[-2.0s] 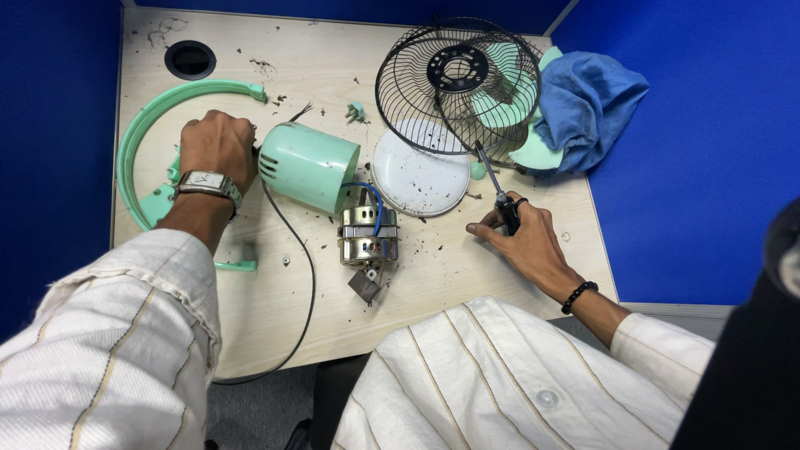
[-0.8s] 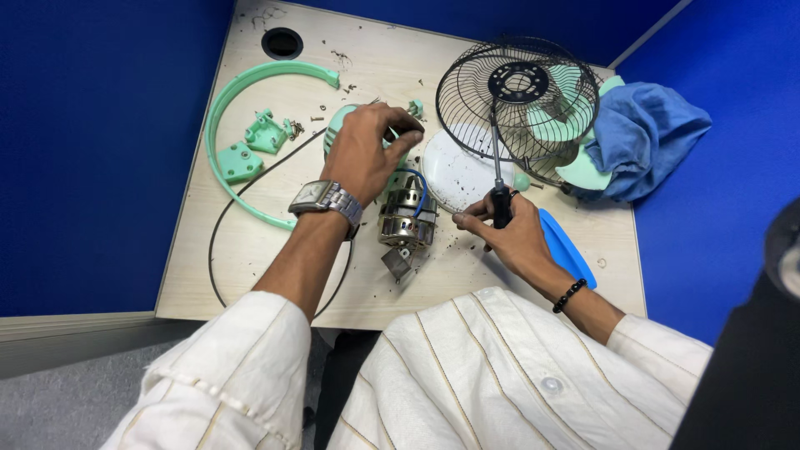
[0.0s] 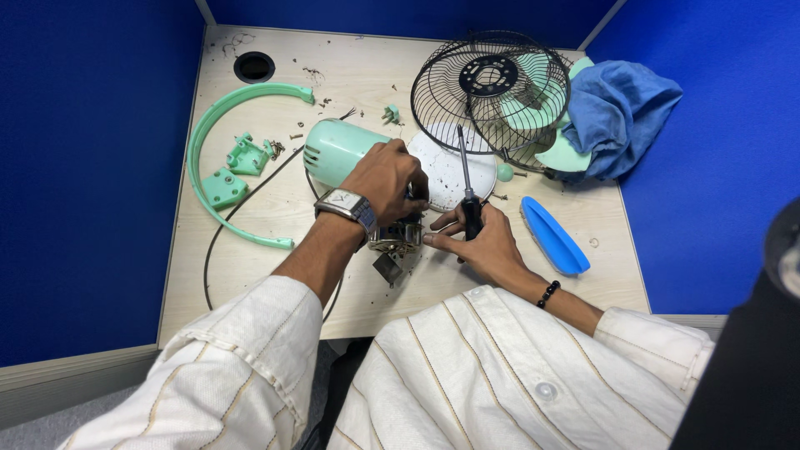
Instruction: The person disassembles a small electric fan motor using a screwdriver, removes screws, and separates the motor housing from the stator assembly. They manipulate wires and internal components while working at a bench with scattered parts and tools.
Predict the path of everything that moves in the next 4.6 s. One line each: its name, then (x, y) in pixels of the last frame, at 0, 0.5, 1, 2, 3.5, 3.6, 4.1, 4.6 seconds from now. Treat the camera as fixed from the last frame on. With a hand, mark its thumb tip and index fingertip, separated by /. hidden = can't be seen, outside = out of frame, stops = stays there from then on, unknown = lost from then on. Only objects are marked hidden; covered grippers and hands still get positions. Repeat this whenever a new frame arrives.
black-handled screwdriver: (469, 193) (460, 193) (462, 189) (466, 178) (494, 226) (497, 228) (471, 236) (477, 233)
mint green motor housing: (345, 153) (345, 153) (345, 153) (343, 159) (332, 175) (332, 173) (333, 168) (332, 162)
left hand: (420, 211)/(416, 185) (418, 216)/(410, 190) (419, 200)/(412, 175) (427, 228)/(398, 202) (417, 220)/(393, 210) (418, 218)/(392, 205) (421, 213)/(388, 195) (419, 213)/(387, 202)
right hand: (428, 240)/(464, 229) (427, 235)/(437, 217) (430, 230)/(438, 214) (431, 222)/(459, 213) (484, 235)/(489, 252) (498, 236)/(490, 251) (484, 251)/(480, 244) (486, 249)/(483, 234)

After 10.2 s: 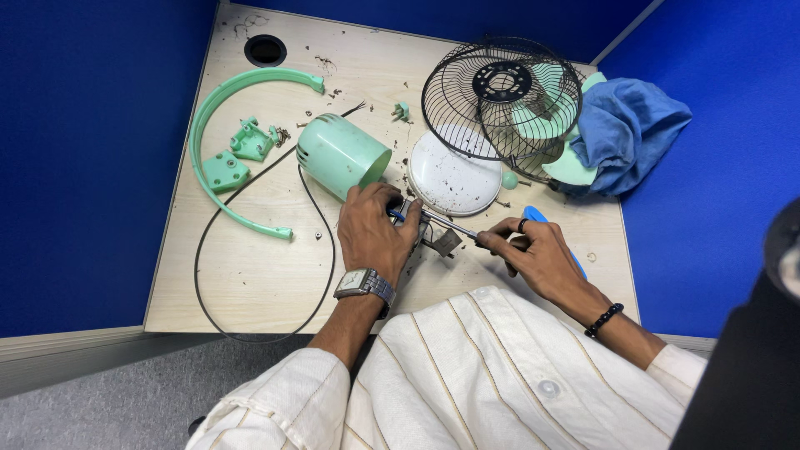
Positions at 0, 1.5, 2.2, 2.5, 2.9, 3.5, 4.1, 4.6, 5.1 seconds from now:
right hand: (486, 241)/(489, 244) (482, 246)/(483, 243) (481, 248)/(484, 252) (480, 255)/(488, 243) (480, 250)/(480, 249) (482, 252)/(481, 255) (481, 242)/(480, 257) (484, 251)/(483, 253) (477, 265)/(480, 250)

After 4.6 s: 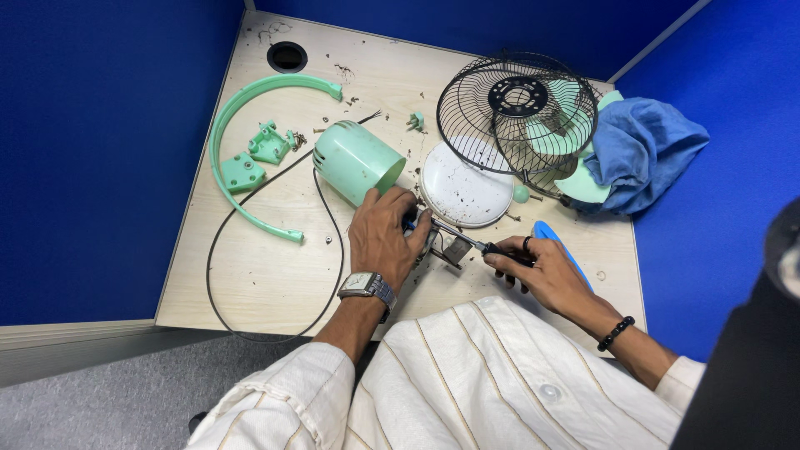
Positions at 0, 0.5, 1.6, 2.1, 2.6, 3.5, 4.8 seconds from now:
black-handled screwdriver: (482, 246) (478, 248) (478, 247) (481, 251) (477, 251) (483, 252) (498, 242)
metal fan motor: (415, 228) (415, 226) (416, 228) (415, 229) (415, 227) (416, 240) (393, 208)
mint green motor housing: (359, 164) (359, 164) (359, 164) (359, 164) (359, 164) (358, 160) (340, 141)
left hand: (428, 215)/(414, 208) (429, 216)/(410, 207) (433, 222)/(408, 216) (434, 225)/(408, 216) (433, 221)/(410, 209) (428, 282)/(412, 201) (410, 251)/(383, 177)

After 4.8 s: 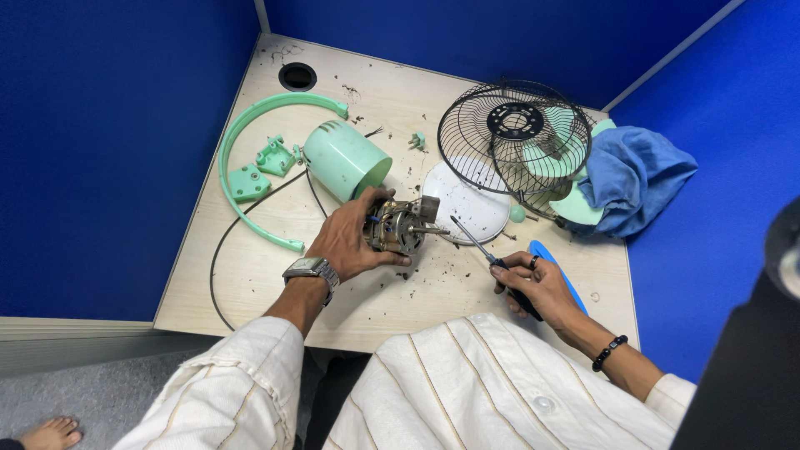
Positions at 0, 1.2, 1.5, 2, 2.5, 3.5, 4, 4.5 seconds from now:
mint green motor housing: (346, 161) (347, 150) (345, 151) (353, 156) (368, 180) (365, 166) stops
left hand: (409, 268)/(385, 196) (403, 253)/(386, 187) (392, 250)/(383, 192) (370, 226)/(351, 196) (357, 178)/(334, 155) (292, 179)/(285, 158) (301, 181)/(291, 159) (298, 167)/(286, 155)

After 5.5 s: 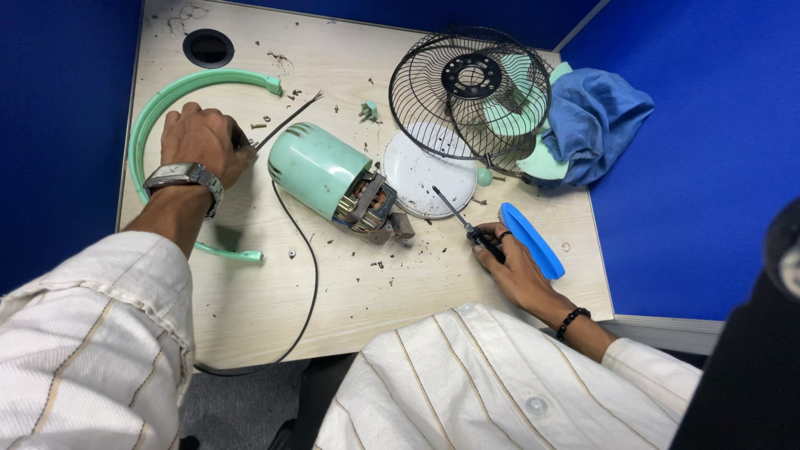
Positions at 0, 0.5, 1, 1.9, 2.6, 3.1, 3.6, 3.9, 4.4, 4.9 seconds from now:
black-handled screwdriver: (470, 229) (470, 185) (446, 149) (442, 145) (436, 147) (443, 149) (429, 161) (426, 163) (428, 165) (429, 171)
mint green motor housing: (318, 169) (318, 169) (318, 169) (302, 144) (303, 140) stops
left hand: (252, 158)/(229, 153) (344, 169)/(329, 162) (394, 210)/(372, 187) (391, 218)/(360, 167) (396, 229)/(376, 181) (396, 231)/(378, 184) (367, 202)/(368, 160) (277, 180)/(285, 160) (280, 236)/(262, 221) (213, 188)/(220, 172)
right hand: (475, 248)/(479, 234) (446, 208)/(461, 213) (401, 180)/(427, 177) (405, 193)/(434, 182) (399, 195)/(428, 183) (403, 198)/(425, 182) (396, 215)/(423, 195) (395, 214)/(398, 192) (396, 215)/(401, 195) (396, 222)/(401, 199)

